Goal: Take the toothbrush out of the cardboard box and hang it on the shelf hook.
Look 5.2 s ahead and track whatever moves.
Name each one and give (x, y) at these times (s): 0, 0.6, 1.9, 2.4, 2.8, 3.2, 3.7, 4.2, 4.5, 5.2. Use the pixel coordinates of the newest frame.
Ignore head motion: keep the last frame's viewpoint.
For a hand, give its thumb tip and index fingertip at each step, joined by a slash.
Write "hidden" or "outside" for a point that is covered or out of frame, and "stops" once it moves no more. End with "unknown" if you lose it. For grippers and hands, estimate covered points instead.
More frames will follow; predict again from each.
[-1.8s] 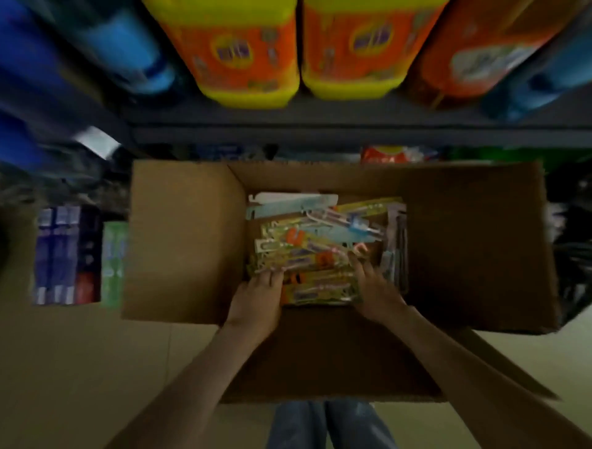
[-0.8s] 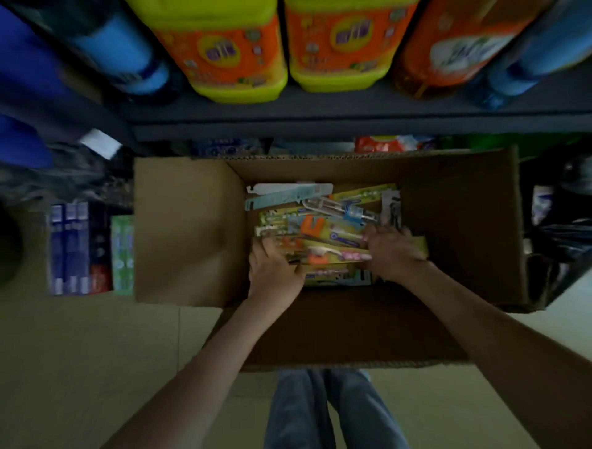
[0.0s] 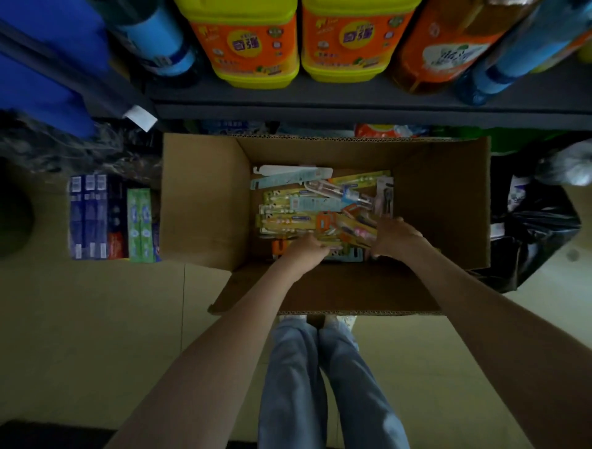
yellow pack with pink toothbrush: (356, 230) (358, 258) outside hidden hidden hidden hidden hidden hidden hidden
yellow pack with orange toothbrush: hidden (313, 198) (286, 299) hidden hidden hidden hidden hidden hidden hidden
yellow pack with pink toothbrush: (301, 223) (311, 201) (183, 216) hidden hidden hidden hidden hidden hidden hidden
left hand: (330, 242)/(329, 246) (346, 222)/(346, 223) (239, 259)/(230, 210) unknown
right hand: (372, 256)/(385, 213) (313, 258)/(326, 226) (512, 308)/(483, 315) unknown

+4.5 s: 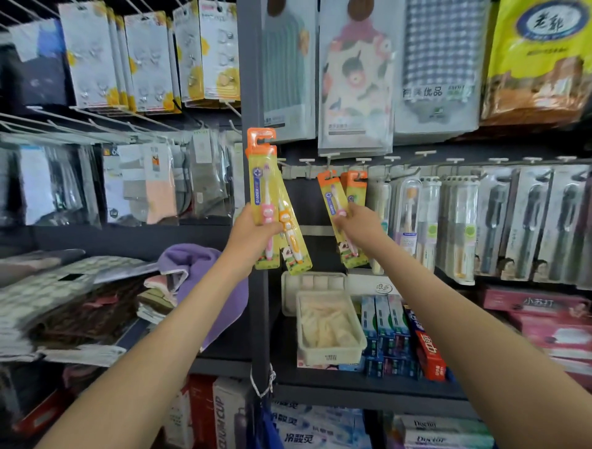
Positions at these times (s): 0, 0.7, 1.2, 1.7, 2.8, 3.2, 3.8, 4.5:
yellow pack with pink toothbrush: (342, 218) (324, 232) (324, 232) (324, 232) hidden hidden hidden hidden
yellow pack with orange toothbrush: (290, 222) (322, 270) (336, 266) (338, 236) (327, 214) (334, 186) hidden hidden
yellow pack with pink toothbrush: (265, 199) (304, 252) (316, 246) (280, 218) (286, 225) (330, 227) (331, 221) hidden
left hand: (283, 225)/(275, 208) (314, 281)/(316, 264) (328, 275)/(328, 258) (297, 243)/(289, 234) (301, 250)/(297, 235) (321, 235)/(304, 220) (276, 222)/(278, 213) (356, 421)/(351, 401)
right hand: (342, 212)/(342, 219) (308, 240)/(308, 241) (325, 250)/(322, 246) (332, 220)/(330, 227) (328, 202)/(331, 202) (319, 213)/(327, 198) (329, 202)/(331, 207) (368, 390)/(366, 375)

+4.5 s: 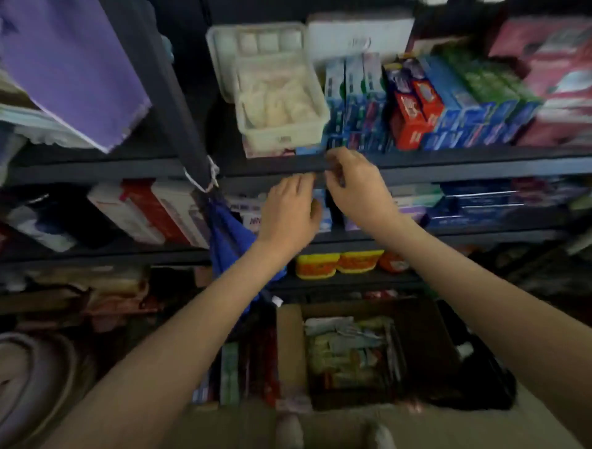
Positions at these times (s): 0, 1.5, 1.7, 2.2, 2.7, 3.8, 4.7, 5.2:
yellow pack with pink toothbrush: hidden hidden hidden (357, 363) (334, 343) (354, 346) (287, 249) (249, 223)
yellow pack with blue toothbrush: hidden hidden hidden hidden hidden (403, 339) (332, 233) (301, 223)
yellow toothbrush pack with light blue back: hidden hidden hidden hidden hidden (373, 313) (292, 192) (267, 184)
yellow pack with orange toothbrush: hidden hidden hidden hidden hidden (378, 340) (295, 226) (259, 200)
left hand: (314, 201)/(310, 184) (342, 380)/(341, 360) (344, 382)/(341, 363) (345, 364)/(350, 357) (343, 347)/(342, 347) (356, 337)/(354, 334) (297, 223)/(308, 219) (259, 196)/(275, 190)
right hand: (329, 169)/(328, 154) (364, 388)/(353, 359) (362, 387)/(352, 365) (373, 365)/(368, 363) (340, 365)/(336, 354) (399, 362)/(393, 340) (318, 232)/(312, 219) (282, 216)/(283, 207)

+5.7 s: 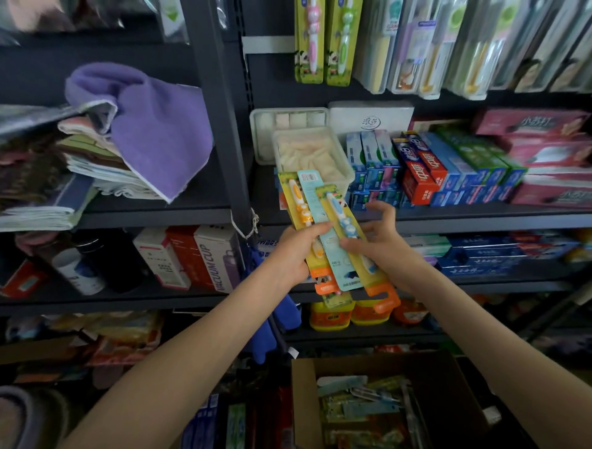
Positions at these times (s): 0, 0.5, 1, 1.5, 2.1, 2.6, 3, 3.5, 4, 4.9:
yellow pack with pink toothbrush: (319, 264) (308, 277) (292, 288) (291, 271) (290, 130) (268, 37) (234, 14) (259, 64) (288, 128) outside
yellow pack with blue toothbrush: (357, 245) (368, 255) (344, 272) (372, 242) (413, 28) outside outside outside stops
yellow toothbrush pack with light blue back: (328, 231) (327, 244) (319, 261) (331, 251) (356, 36) outside outside outside outside outside
yellow pack with orange toothbrush: (306, 231) (299, 240) (285, 251) (288, 232) (280, 94) (255, 7) outside (262, 34) (289, 112) outside
left hand: (333, 229)/(333, 222) (326, 241)/(328, 232) (314, 260)/(318, 243) (315, 251)/(324, 231) (318, 101)/(318, 81) (295, 7)/outside outside (299, 40)/(293, 12) (316, 102)/(309, 104) outside
right hand: (340, 236)/(359, 208) (351, 220)/(339, 216) (328, 265)/(325, 211) (351, 260)/(357, 241) (371, 61)/(375, 71) outside outside outside/(281, 0) (372, 57)/(366, 24) outside

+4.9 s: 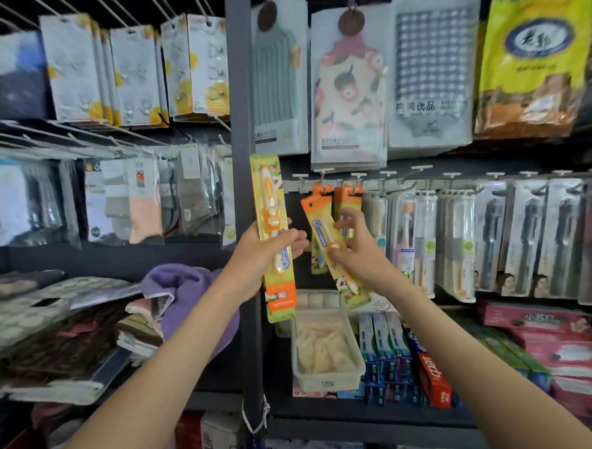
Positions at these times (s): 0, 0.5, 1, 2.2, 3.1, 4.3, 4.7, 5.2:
yellow pack with pink toothbrush: (275, 250) (268, 246) (269, 257) (272, 285) (243, 244) (275, 269) (317, 268) (358, 238)
yellow toothbrush pack with light blue back: (334, 250) (320, 229) (321, 233) (306, 245) (306, 245) hidden hidden hidden
yellow pack with orange toothbrush: (273, 233) (263, 227) (260, 242) (335, 276) (317, 226) (314, 232) (311, 221) (311, 221)
left hand: (296, 231)/(292, 220) (289, 230)/(284, 220) (288, 244)/(284, 234) (291, 273)/(294, 269) (253, 227)/(257, 221) (288, 257)/(294, 253) (331, 273)/(316, 262) (326, 260)/(319, 218)
right hand: (329, 247)/(336, 211) (322, 233)/(332, 202) (327, 235)/(337, 211) (363, 299)/(365, 267) (323, 254)/(340, 241) (317, 247)/(330, 241) (309, 256)/(320, 259) (344, 220)/(357, 218)

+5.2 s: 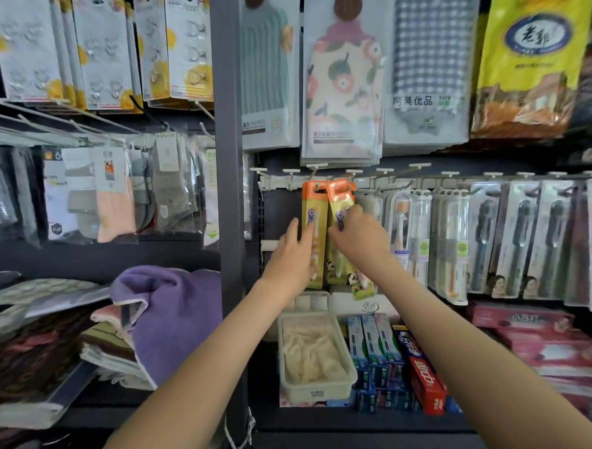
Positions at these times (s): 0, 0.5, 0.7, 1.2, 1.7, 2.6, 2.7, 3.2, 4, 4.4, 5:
yellow pack with pink toothbrush: (350, 239) (345, 239) (335, 255) stops
left hand: (318, 263)/(311, 218) (310, 249)/(309, 200) (313, 262)/(314, 221) outside outside outside outside outside outside outside outside
right hand: (338, 220)/(351, 219) (340, 218)/(352, 221) (340, 239)/(357, 219) outside outside outside outside outside outside outside outside

